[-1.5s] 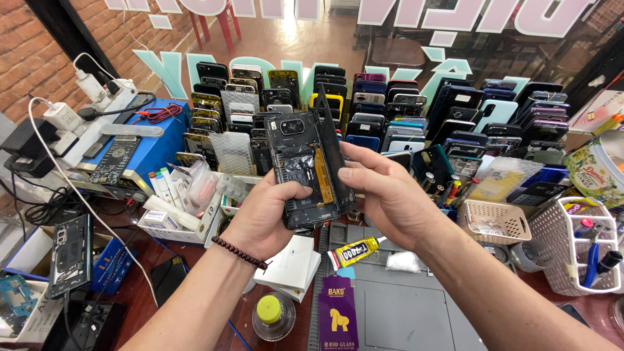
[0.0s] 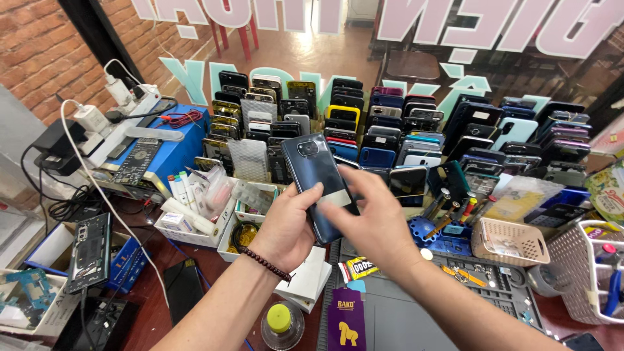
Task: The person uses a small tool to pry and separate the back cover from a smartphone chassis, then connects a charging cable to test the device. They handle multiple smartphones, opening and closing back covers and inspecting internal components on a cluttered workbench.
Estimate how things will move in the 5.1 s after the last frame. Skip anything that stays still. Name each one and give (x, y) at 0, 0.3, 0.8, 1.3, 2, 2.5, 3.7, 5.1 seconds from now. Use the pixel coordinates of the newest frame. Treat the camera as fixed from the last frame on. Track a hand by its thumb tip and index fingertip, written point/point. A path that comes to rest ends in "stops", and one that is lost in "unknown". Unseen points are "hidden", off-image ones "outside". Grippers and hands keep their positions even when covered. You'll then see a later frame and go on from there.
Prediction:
dark blue smartphone: (320, 187) (319, 189) (306, 202) (371, 210) (437, 221) (435, 213) (418, 203) (420, 206)
dark blue phone back cover: (321, 186) (319, 189) (306, 202) (371, 210) (437, 221) (435, 213) (420, 203) (422, 206)
left hand: (317, 183)/(328, 176) (311, 186)/(317, 179) (279, 177)/(293, 178) (367, 201)/(368, 196) (435, 213)/(433, 208) (434, 204)/(432, 200) (409, 192)/(418, 185) (411, 195)/(419, 190)
right hand: (324, 207)/(339, 169) (337, 194)/(329, 186) (322, 196)/(317, 205) (389, 204)/(382, 214) (454, 217)/(437, 217) (455, 207)/(437, 212) (408, 222)/(418, 187) (405, 223)/(413, 199)

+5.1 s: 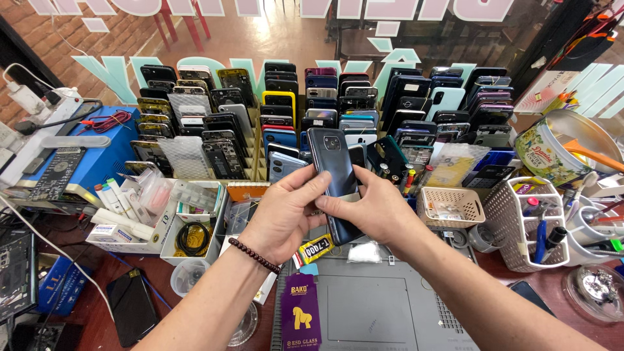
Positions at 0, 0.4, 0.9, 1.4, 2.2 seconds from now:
dark blue smartphone: (335, 185) (330, 180) (328, 180) (327, 188) (334, 205)
dark blue phone back cover: (337, 185) (330, 180) (328, 180) (327, 188) (334, 205)
left hand: (323, 175)/(333, 169) (312, 176)/(323, 165) (310, 174)/(322, 165) (307, 178)/(319, 172) (323, 202)/(332, 201)
right hand: (319, 204)/(335, 179) (350, 177)/(340, 167) (350, 177)/(338, 171) (347, 182)/(335, 180) (356, 201)/(348, 210)

